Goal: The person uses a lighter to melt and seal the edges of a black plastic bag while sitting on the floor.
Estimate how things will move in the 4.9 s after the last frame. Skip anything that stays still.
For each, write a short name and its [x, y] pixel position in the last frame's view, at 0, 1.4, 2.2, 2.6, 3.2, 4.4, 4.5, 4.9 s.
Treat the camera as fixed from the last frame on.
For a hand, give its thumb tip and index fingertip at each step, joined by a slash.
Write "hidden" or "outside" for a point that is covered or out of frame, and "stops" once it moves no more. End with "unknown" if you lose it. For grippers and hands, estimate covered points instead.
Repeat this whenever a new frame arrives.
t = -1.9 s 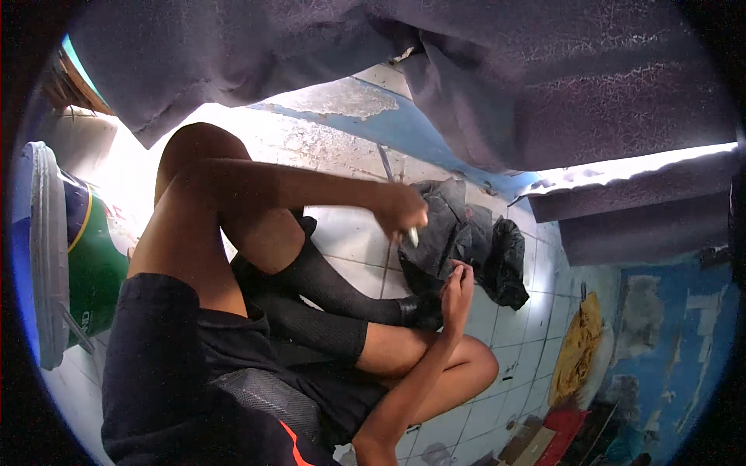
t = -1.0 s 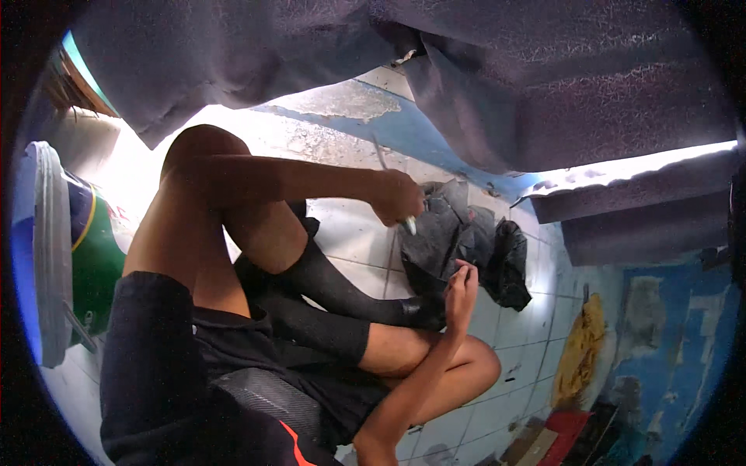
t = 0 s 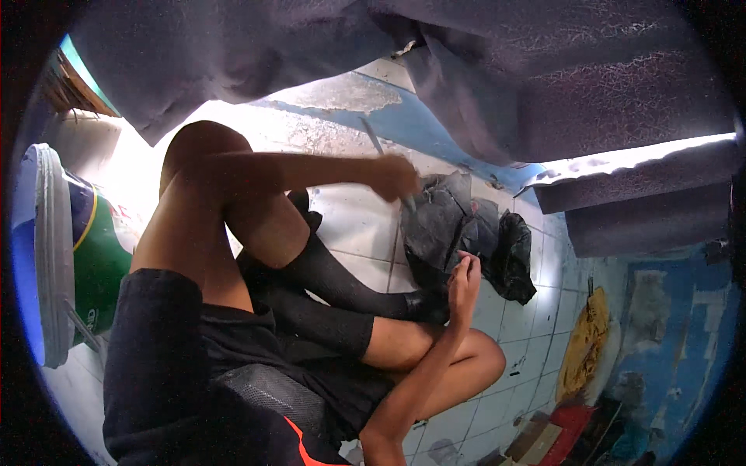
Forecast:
green-handled metal scraper: [390, 170] [392, 168] [392, 156] [385, 166] [381, 154] [371, 150] [373, 153] [384, 166]
left hand: [384, 188]/[388, 185] [399, 191]/[403, 186] [397, 191]/[406, 184] [390, 193]/[399, 188] [386, 195]/[391, 189] [380, 187]/[380, 181] [378, 181]/[378, 175] [384, 187]/[384, 181]

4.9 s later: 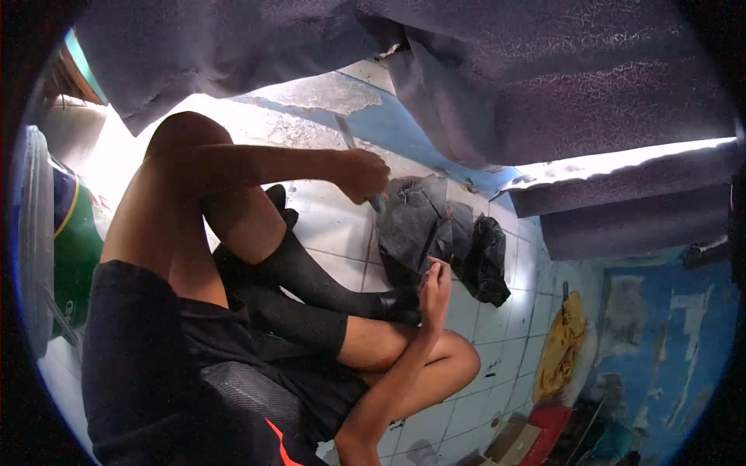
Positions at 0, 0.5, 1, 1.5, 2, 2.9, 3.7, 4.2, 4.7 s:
green-handled metal scraper: [361, 167] [343, 147] [346, 152] [349, 164] [342, 164] [357, 165] [370, 175] [373, 191] [358, 156]
left hand: [361, 187]/[361, 182] [346, 174]/[347, 168] [350, 179]/[353, 173] [343, 178]/[348, 172] [346, 192]/[348, 186] [356, 193]/[365, 190] [363, 200]/[378, 201] [370, 214]/[373, 206] [358, 184]/[359, 177]

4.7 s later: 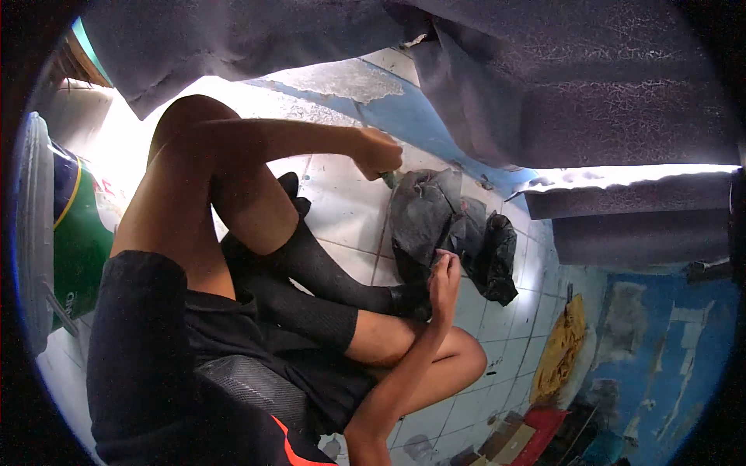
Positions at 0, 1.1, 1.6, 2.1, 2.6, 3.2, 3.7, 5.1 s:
green-handled metal scraper: [375, 149] [393, 190] [381, 149] [399, 187] [394, 144] [406, 217] [357, 150] [330, 179]
left hand: [374, 178]/[375, 171] [384, 213]/[395, 212] [387, 209]/[391, 205] [384, 202]/[392, 195] [400, 201]/[403, 197] [400, 239]/[401, 225] [377, 158]/[361, 149] [347, 171]/[335, 166]

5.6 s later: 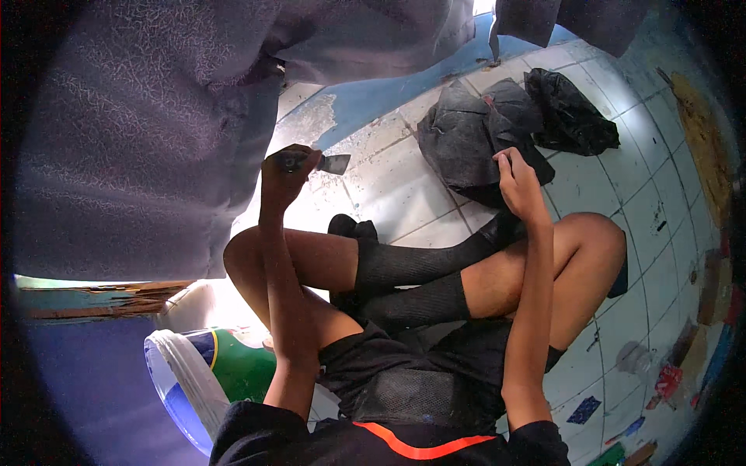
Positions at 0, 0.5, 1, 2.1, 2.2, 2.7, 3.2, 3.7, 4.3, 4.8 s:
green-handled metal scraper: [318, 163] [319, 155] [354, 173] [319, 153] [327, 136] [361, 130] [340, 133] [345, 126] [336, 132] [303, 153]
left hand: [329, 165]/[323, 170] [325, 148]/[319, 150] [361, 168]/[354, 171] [338, 140]/[330, 146] [329, 131]/[322, 137] [359, 118]/[363, 130] [339, 123]/[343, 136] [334, 119]/[344, 129] [339, 121]/[347, 136] [301, 141]/[302, 156]

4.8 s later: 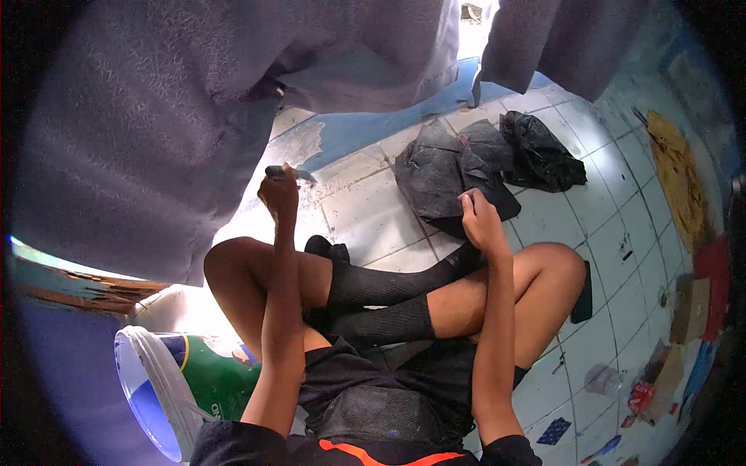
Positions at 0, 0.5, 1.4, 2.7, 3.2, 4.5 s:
green-handled metal scraper: [289, 174] [358, 146] [342, 156] [309, 166] [274, 181] [327, 174]
left hand: [289, 162]/[288, 176] [355, 136]/[358, 149] [336, 148]/[339, 158] [300, 154]/[306, 172] [272, 168]/[272, 181] [320, 162]/[320, 176]

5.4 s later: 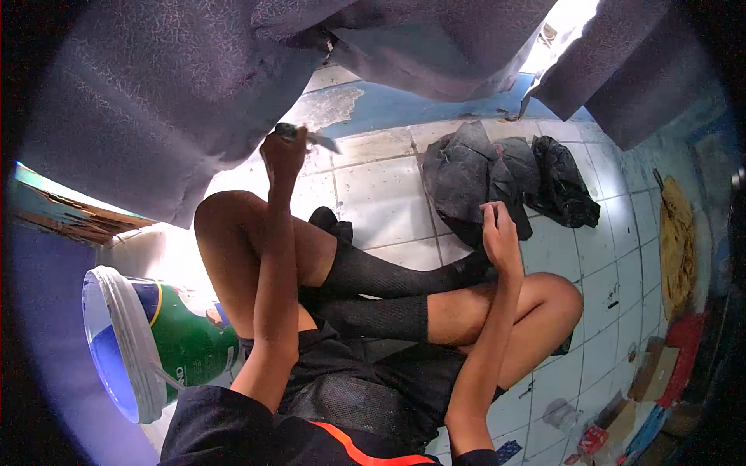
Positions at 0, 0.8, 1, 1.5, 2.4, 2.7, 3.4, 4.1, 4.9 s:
green-handled metal scraper: [308, 136] [338, 148] [367, 170] [371, 158] [383, 154] [311, 141] [347, 126] [339, 135] [400, 147]
left hand: [304, 128]/[297, 140] [334, 140]/[335, 144] [362, 160]/[354, 167] [366, 147]/[361, 154] [374, 142]/[365, 153] [316, 134]/[306, 142] [345, 116]/[340, 132] [341, 124]/[331, 123] [437, 165]/[417, 159]

